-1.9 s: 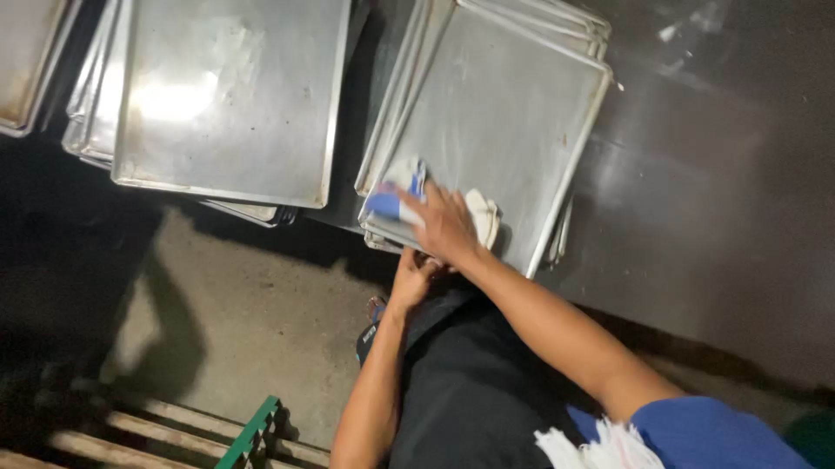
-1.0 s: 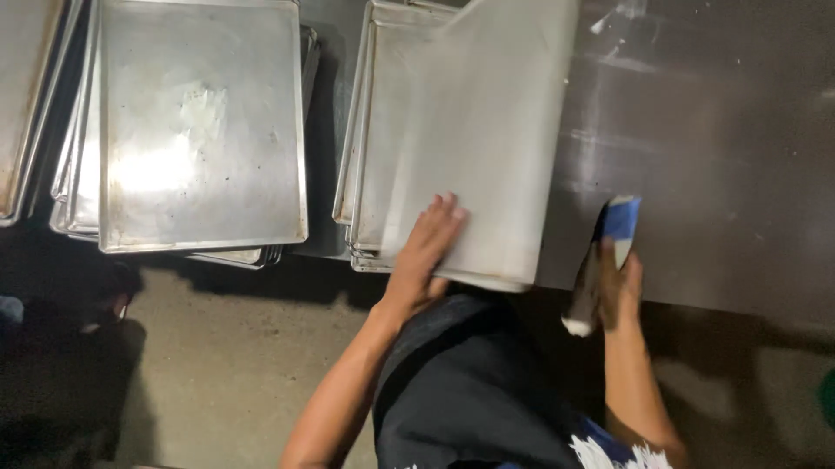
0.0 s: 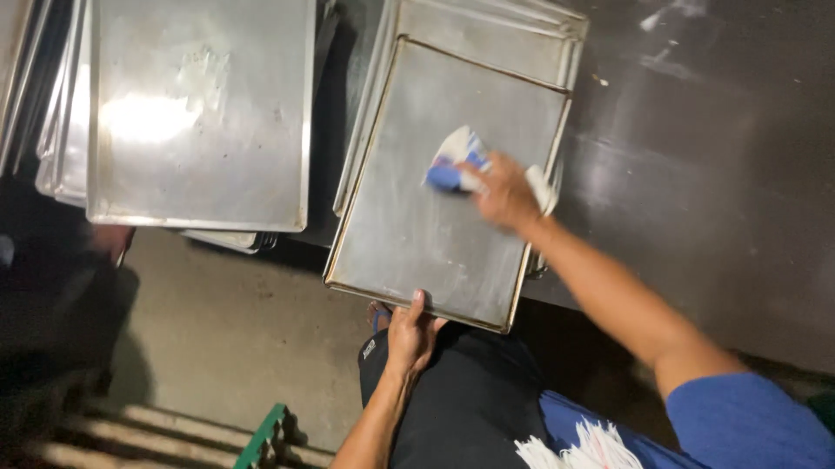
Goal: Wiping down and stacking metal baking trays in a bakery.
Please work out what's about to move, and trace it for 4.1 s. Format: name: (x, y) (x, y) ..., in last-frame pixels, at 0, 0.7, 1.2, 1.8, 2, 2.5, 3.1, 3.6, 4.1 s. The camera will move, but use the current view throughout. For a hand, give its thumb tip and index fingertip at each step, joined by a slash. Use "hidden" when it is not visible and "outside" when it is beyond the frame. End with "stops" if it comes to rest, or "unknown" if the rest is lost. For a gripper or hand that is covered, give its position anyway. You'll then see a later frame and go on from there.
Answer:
white and blue cloth: (470, 167) (477, 117) (399, 233) (447, 77) (412, 197) (382, 151) (414, 85) (442, 310) (587, 107)
metal baking tray: (450, 182) (450, 189) (441, 189) (441, 211) (438, 221) (429, 213) (445, 227) (449, 252) (467, 308)
left hand: (417, 291)/(430, 282) (449, 303)/(447, 288) (443, 324)/(449, 310) (435, 312)/(429, 290) (437, 316)/(433, 289) (433, 324)/(437, 309) (441, 327)/(443, 308) (431, 334)/(435, 307) (445, 384)/(443, 355)
right hand: (476, 196)/(456, 165) (478, 144)/(478, 114) (424, 249)/(383, 231) (440, 98)/(439, 66) (418, 232)/(407, 197) (403, 172)/(372, 152) (408, 108)/(403, 78) (452, 342)/(428, 308) (566, 128)/(580, 100)

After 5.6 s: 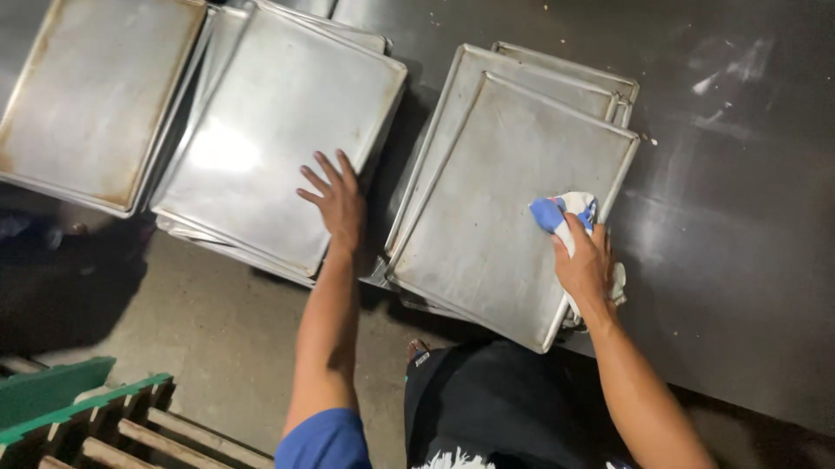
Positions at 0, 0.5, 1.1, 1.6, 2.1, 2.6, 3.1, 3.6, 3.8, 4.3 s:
white and blue cloth: (568, 221) (574, 206) (462, 288) (507, 175) (529, 87) (468, 254) (488, 206) (542, 94) (538, 105) (427, 302)
metal baking tray: (280, 137) (243, 154) stops
metal baking tray: (513, 208) (513, 208) (482, 200) (478, 182) (476, 173) (474, 202) (474, 207) (494, 177) (498, 187) (491, 221)
left hand: (357, 182)/(337, 154) (396, 291)/(390, 293) (445, 293)/(447, 287) (455, 298)/(455, 300) (450, 306)/(452, 309) (454, 299)/(453, 295) (461, 304)/(460, 300) (461, 300)/(458, 300) (462, 299)/(459, 302) (463, 314)/(466, 307)
right hand: (555, 243)/(567, 217) (558, 224)/(572, 202) (461, 315)/(455, 283) (509, 202)/(502, 175) (523, 101)/(522, 76) (472, 284)/(462, 253) (495, 231)/(483, 203) (541, 107)/(538, 80) (531, 126)/(535, 97) (440, 328)/(423, 301)

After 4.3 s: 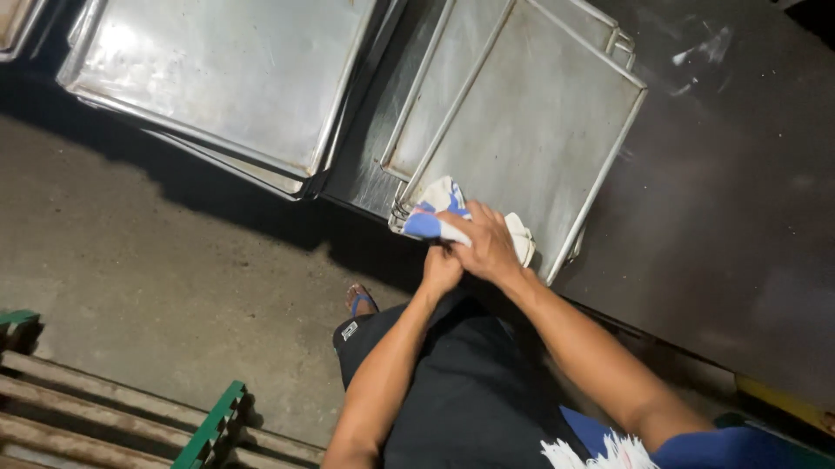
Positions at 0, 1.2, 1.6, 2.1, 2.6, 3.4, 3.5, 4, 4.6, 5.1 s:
white and blue cloth: (444, 216) (452, 108) (436, 207) (549, 251) (615, 100) (664, 183) (683, 212) (596, 148) (538, 116) (589, 35)
metal baking tray: (522, 137) (519, 114) (532, 135) (519, 126) (541, 117) (581, 139) (595, 137) (548, 102) (531, 106) (528, 112)
left hand: (463, 241)/(466, 234) (465, 222)/(461, 230) (463, 243)/(463, 226) (449, 223)/(440, 216) (463, 220)/(452, 220) (527, 244)/(561, 210) (539, 242)/(575, 213) (467, 186)/(492, 190) (478, 213)/(484, 217) (492, 226)/(482, 216)
right hand: (453, 244)/(440, 215) (443, 128)/(458, 107) (431, 225)/(429, 212) (540, 265)/(546, 246) (601, 111)/(615, 101) (670, 175)/(665, 178) (691, 205)/(682, 207) (579, 189)/(605, 155) (535, 147)/(530, 114) (579, 49)/(585, 24)

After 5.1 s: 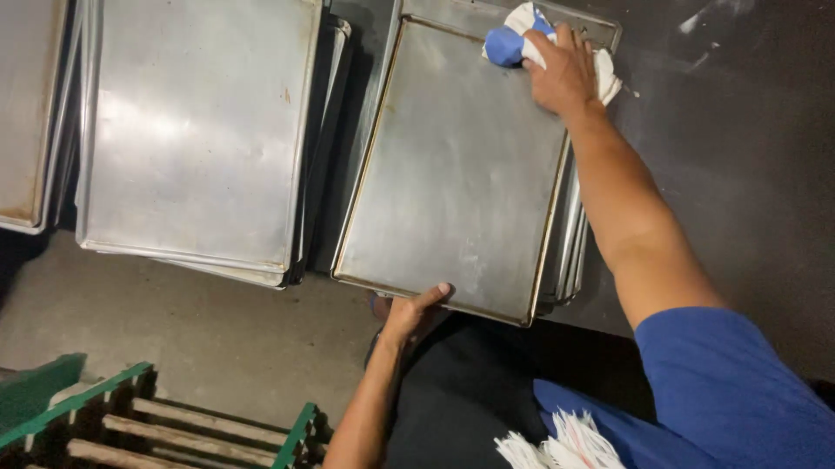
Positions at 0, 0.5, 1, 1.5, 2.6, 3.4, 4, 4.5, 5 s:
white and blue cloth: (532, 46) (392, 288) (454, 53) (345, 299) (564, 228) (580, 223) (516, 156) (452, 269) (509, 82)
metal baking tray: (457, 167) (456, 189) (443, 202) (459, 200) (304, 176) (265, 159) (204, 135) stops
metal baking tray: (393, 104) (393, 104) (393, 104) (393, 104) (393, 104) (393, 104) (393, 104) (471, 149) (478, 145)
left hand: (443, 287)/(441, 271) (439, 312)/(443, 285) (428, 313)/(425, 292) (430, 314)/(435, 295) (299, 329)/(283, 323) (237, 274)/(197, 295) (304, 275)/(300, 282) (428, 281)/(437, 282) (441, 273)/(433, 277)
right hand: (525, 64)/(524, 36) (423, 311)/(379, 291) (450, 65)/(451, 35) (373, 320)/(330, 302) (554, 239)/(567, 210) (564, 241)/(581, 215) (505, 183)/(510, 149) (454, 298)/(442, 264) (532, 112)/(505, 86)

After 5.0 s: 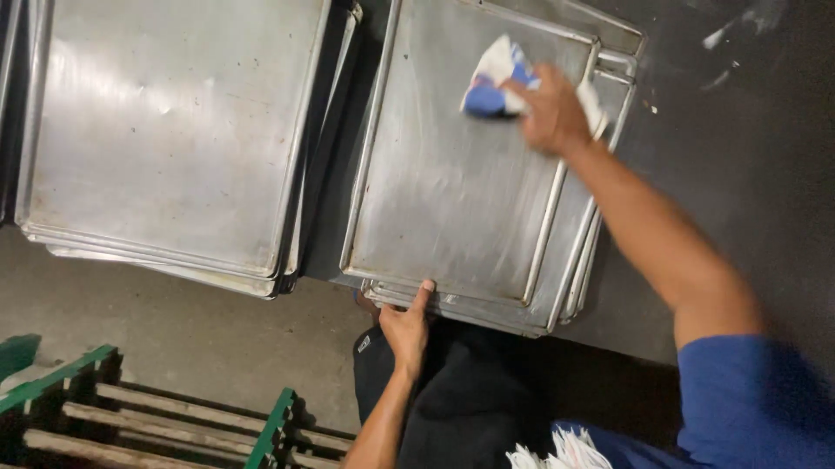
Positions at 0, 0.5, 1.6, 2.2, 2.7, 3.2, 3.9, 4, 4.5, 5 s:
white and blue cloth: (506, 85) (494, 117) (467, 33) (384, 157) (406, 15) (350, 279) (530, 187) (556, 121) (641, 127) (668, 286)
metal baking tray: (470, 146) (435, 185) (378, 194) (328, 212) (326, 171) (376, 242) (371, 169) (383, 152) (415, 194) (691, 334)
left hand: (425, 283)/(417, 284) (424, 284)/(416, 284) (419, 281)/(403, 280) (418, 281)/(404, 279) (417, 276)/(402, 278) (426, 292)/(418, 289) (420, 279)/(409, 276) (423, 277)/(414, 275) (367, 266)/(342, 256) (450, 294)/(444, 263)
right hand: (529, 118)/(502, 88) (508, 150)/(487, 118) (461, 67)/(459, 28) (407, 182)/(374, 152) (404, 38)/(403, 6) (359, 297)/(347, 275) (527, 210)/(537, 179) (546, 141)/(584, 118) (637, 118)/(643, 111) (681, 273)/(666, 265)

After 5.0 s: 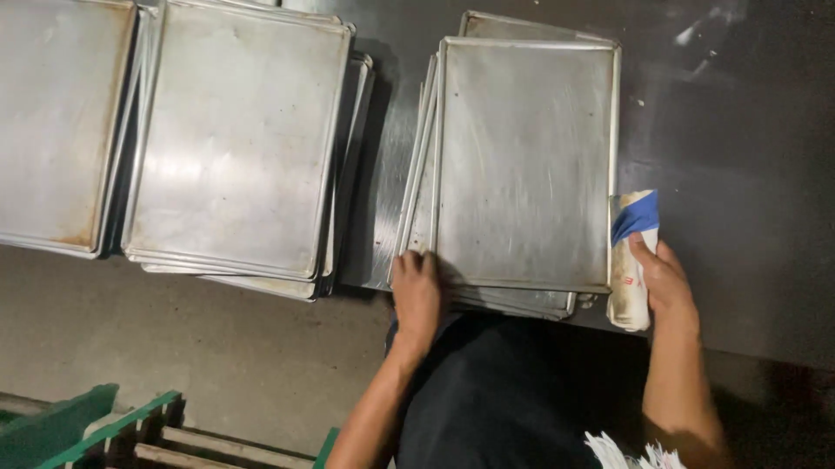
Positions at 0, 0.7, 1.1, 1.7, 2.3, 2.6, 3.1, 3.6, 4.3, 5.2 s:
white and blue cloth: (631, 254) (456, 254) (467, 199) (524, 75) (404, 214) (448, 69) (403, 221) (372, 182) (392, 163) (501, 126)
metal baking tray: (524, 164) (483, 174) (469, 193) (456, 197) (462, 202) (459, 203) (465, 205) (463, 202) (438, 195) (460, 216)
left hand: (436, 276)/(428, 249) (411, 255)/(431, 234) (447, 289)/(452, 280) (445, 296)/(437, 279) (458, 308)/(461, 294) (451, 308)/(456, 302) (450, 303)/(449, 297) (447, 304)/(449, 298) (361, 276)/(407, 255) (420, 292)/(421, 277)
right hand: (639, 239)/(628, 237) (450, 284)/(443, 245) (466, 228)/(461, 200) (514, 90)/(520, 67) (421, 239)/(395, 213) (444, 88)/(444, 64) (409, 252)/(395, 222) (398, 207)/(368, 182) (397, 200)/(391, 164) (495, 150)/(503, 127)

